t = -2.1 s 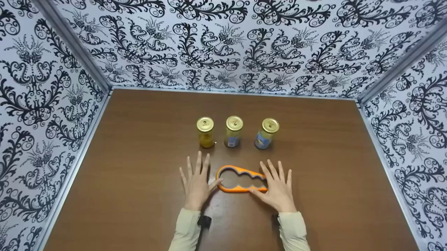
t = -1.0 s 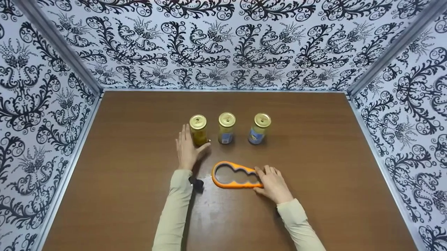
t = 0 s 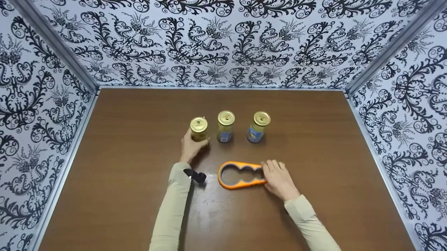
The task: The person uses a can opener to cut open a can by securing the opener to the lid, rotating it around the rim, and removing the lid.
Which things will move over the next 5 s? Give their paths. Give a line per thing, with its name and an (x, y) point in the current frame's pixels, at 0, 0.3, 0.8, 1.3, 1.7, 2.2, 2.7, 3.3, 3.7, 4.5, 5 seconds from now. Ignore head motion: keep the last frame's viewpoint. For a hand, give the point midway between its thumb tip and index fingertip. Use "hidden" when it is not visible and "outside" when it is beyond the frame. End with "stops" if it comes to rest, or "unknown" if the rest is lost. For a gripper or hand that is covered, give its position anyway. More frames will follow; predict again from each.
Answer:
orange and gray jar opener: (243, 175) (245, 171) (251, 157) (250, 148) (240, 150) (232, 151) (232, 152) (234, 154) (234, 156) (235, 167) (236, 172)
glass jar with yellow contents: (199, 133) (202, 137) (208, 143) (217, 149) (227, 155) (232, 160) (234, 161) (236, 164) (235, 165) hidden hidden
gold metal jar lid: (198, 124) (202, 128) (208, 134) (218, 141) (229, 147) (234, 152) (235, 152) (238, 155) (237, 157) (239, 165) (240, 168)
left hand: (206, 136) (208, 140) (213, 146) (222, 151) (232, 157) (236, 161) (237, 163) (239, 166) (239, 167) unknown
right hand: (266, 175) (267, 173) (273, 165) (273, 157) (264, 157) (256, 156) (255, 157) (259, 163) stops

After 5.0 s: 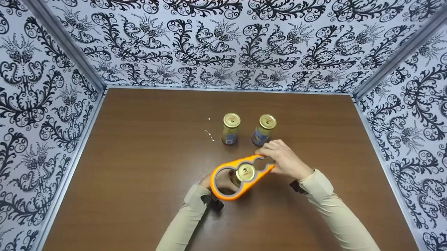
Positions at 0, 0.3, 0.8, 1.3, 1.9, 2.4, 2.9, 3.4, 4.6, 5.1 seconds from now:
orange and gray jar opener: (241, 175) (244, 172) (254, 157) (256, 149) (261, 157) (261, 159) (259, 162) (258, 164) (254, 170) (255, 170)
glass jar with yellow contents: hidden hidden (236, 174) (226, 168) (216, 155) (208, 147) (203, 138) (199, 127) stops
gold metal jar lid: (245, 172) (249, 168) (258, 157) (260, 152) (264, 160) (264, 162) (263, 165) (260, 166) (258, 172) (259, 172)
right hand: (262, 164) (262, 161) (275, 159) (276, 160) (280, 170) (280, 173) (278, 174) (275, 176) (273, 182) (275, 184)

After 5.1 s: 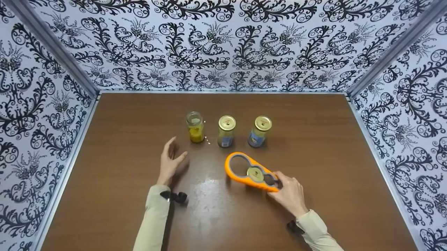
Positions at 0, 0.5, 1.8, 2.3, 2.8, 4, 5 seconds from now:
orange and gray jar opener: (252, 172) (251, 174) (231, 170) (228, 165) (234, 161) (256, 158) (262, 160)
gold metal jar lid: (256, 174) (254, 176) (233, 172) (231, 167) hidden (215, 158) (201, 154)
left hand: (183, 147) (192, 163) unknown
right hand: (272, 186) (271, 187) (251, 183) (248, 178) (251, 176) (270, 175) (276, 176)

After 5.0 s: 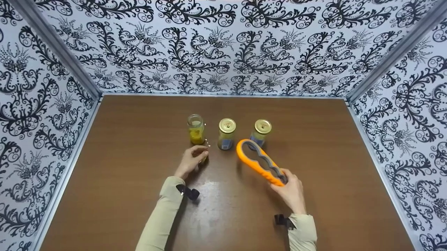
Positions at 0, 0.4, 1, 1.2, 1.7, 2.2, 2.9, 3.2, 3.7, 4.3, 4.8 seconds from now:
orange and gray jar opener: (261, 162) (261, 161) (261, 163) (259, 164) (259, 166) (257, 168) (256, 172) (255, 172) (260, 168) (263, 162) (261, 157)
glass jar with blue label: (226, 136) (226, 136) (226, 136) (226, 136) (226, 136) (226, 136) (226, 135) (225, 135) (224, 139) (222, 142) (224, 149)
gold metal jar lid: (227, 125) (227, 125) (227, 125) (227, 125) (227, 125) (227, 125) (227, 125) (226, 126) (225, 130) (223, 133) (225, 140)
left hand: (209, 153) (206, 157) (203, 159) (203, 159) (212, 151) (225, 139) (229, 139) (229, 140) (228, 144) (226, 148) (229, 154)
right hand: (275, 179) (276, 178) (276, 180) (275, 181) (274, 182) (272, 185) (270, 188) (270, 189) (274, 186) (277, 180) (276, 175)

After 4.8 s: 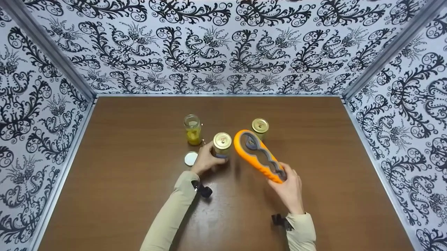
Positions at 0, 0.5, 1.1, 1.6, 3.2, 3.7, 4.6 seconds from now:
orange and gray jar opener: (259, 156) (251, 154) (238, 155) (232, 158) (238, 173) (241, 180) (249, 180)
glass jar with blue label: (221, 149) (224, 156) (228, 162) (232, 168) hidden hidden (236, 185)
gold metal jar lid: (222, 140) (225, 147) (230, 155) (235, 160) (242, 172) (245, 177) (253, 179)
left hand: (226, 154) (229, 160) (231, 167) (235, 171) unknown
right hand: (274, 174) (269, 170) (259, 168) (254, 169) (271, 168) (272, 164) (275, 163)

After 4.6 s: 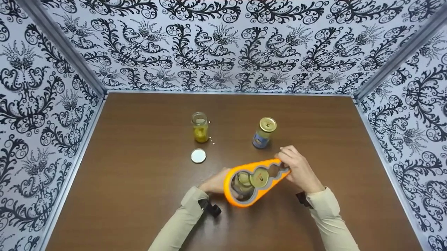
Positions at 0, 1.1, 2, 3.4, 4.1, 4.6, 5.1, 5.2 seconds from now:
orange and gray jar opener: (255, 179) (275, 169) (275, 174) (274, 177) stops
glass jar with blue label: (242, 184) (234, 165) (230, 145) (230, 128) stops
gold metal jar lid: (259, 178) (278, 171) (277, 176) (276, 179) stops
left hand: (248, 190) (238, 170) (235, 152) (234, 133) (229, 134) (226, 142) (227, 159) (227, 162)
right hand: (282, 163) (302, 181) (300, 187) (297, 190) (303, 195) (301, 194) stops

